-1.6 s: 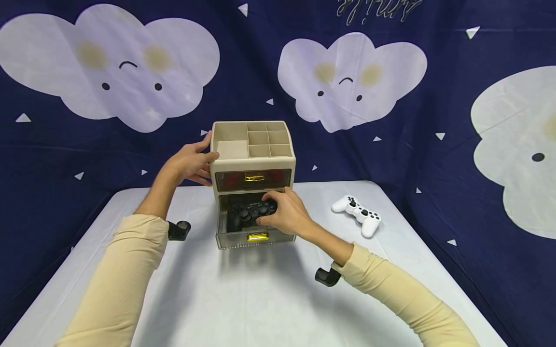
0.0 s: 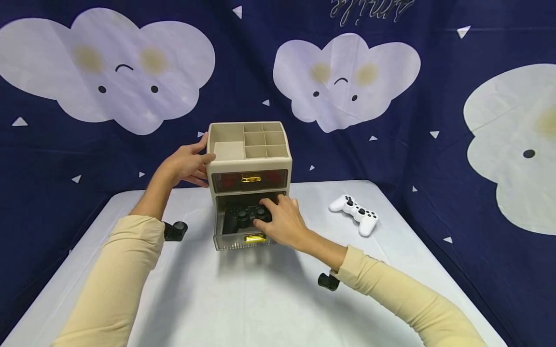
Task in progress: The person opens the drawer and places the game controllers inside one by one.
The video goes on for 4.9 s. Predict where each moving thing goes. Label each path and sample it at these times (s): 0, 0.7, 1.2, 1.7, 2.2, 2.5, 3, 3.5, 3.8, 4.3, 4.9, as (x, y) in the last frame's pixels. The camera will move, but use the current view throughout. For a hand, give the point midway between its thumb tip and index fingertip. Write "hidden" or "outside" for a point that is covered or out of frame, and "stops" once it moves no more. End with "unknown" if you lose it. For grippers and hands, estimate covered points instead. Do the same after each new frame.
translucent drawer with gold handle: (253, 232) (253, 232) (253, 232) (253, 232) (253, 232) (252, 231) (252, 226) (253, 214) (251, 207) (250, 201) (252, 200)
right hand: (258, 213) (258, 209) (257, 213) (258, 246) (261, 247) (259, 244) (258, 236) (258, 221) (255, 210) (254, 204) (258, 218)

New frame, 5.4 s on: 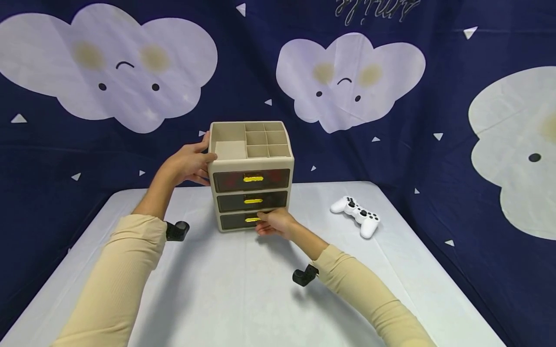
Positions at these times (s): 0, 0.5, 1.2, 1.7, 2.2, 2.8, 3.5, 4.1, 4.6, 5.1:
translucent drawer with gold handle: (253, 220) (252, 219) (252, 222) (253, 229) (254, 239) (254, 245) stops
right hand: (256, 219) (256, 222) (257, 226) (259, 237) (261, 248) (263, 260) (263, 256) (263, 254) (278, 245) (300, 210)

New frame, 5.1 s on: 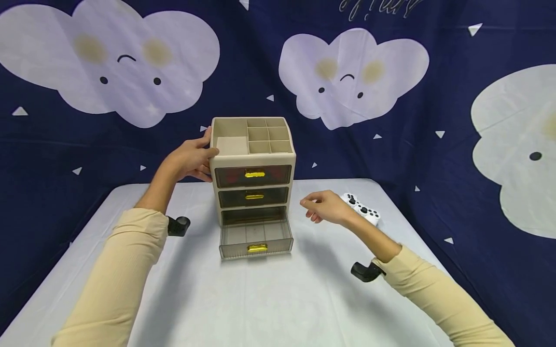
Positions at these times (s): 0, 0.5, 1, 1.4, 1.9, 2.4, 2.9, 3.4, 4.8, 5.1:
white game controller: (359, 208) (359, 208) (359, 208) (359, 208) (357, 207) (356, 208) (356, 208) (354, 210) (314, 208) (303, 208)
right hand: (302, 207) (338, 192) (362, 190) (369, 198) (363, 206) (362, 210) (361, 210) (359, 211) (321, 210) (310, 211)

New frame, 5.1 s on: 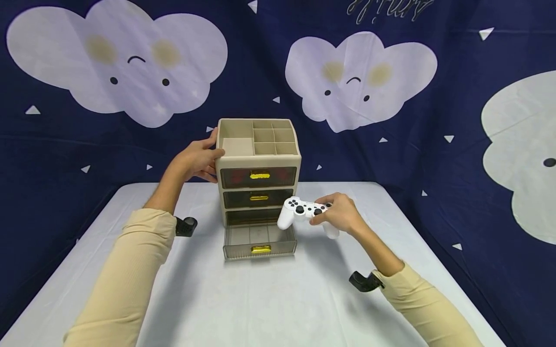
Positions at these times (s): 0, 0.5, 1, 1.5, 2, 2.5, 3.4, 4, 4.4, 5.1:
white game controller: (308, 210) (285, 216) (264, 219) (259, 222) (258, 224) (259, 228) (260, 231) (259, 229) (266, 221) (266, 221)
right hand: (314, 213) (291, 219) (271, 221) (265, 224) (265, 228) (265, 232) (265, 233) (264, 229) (263, 221) (266, 245)

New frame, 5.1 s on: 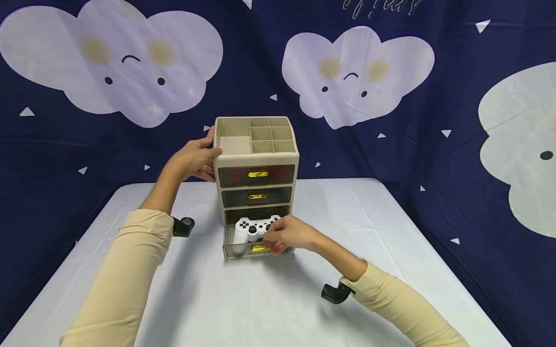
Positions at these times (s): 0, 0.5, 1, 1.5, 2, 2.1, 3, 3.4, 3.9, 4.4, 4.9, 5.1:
translucent drawer with gold handle: (259, 244) (259, 244) (258, 244) (258, 241) (257, 234) (257, 234) (258, 227) (258, 225) (258, 225) (258, 224) stops
right hand: (265, 243) (268, 261) (265, 258) (264, 253) (263, 242) (263, 241) (264, 232) (265, 230) (264, 229) (264, 228) (261, 228) (261, 225)

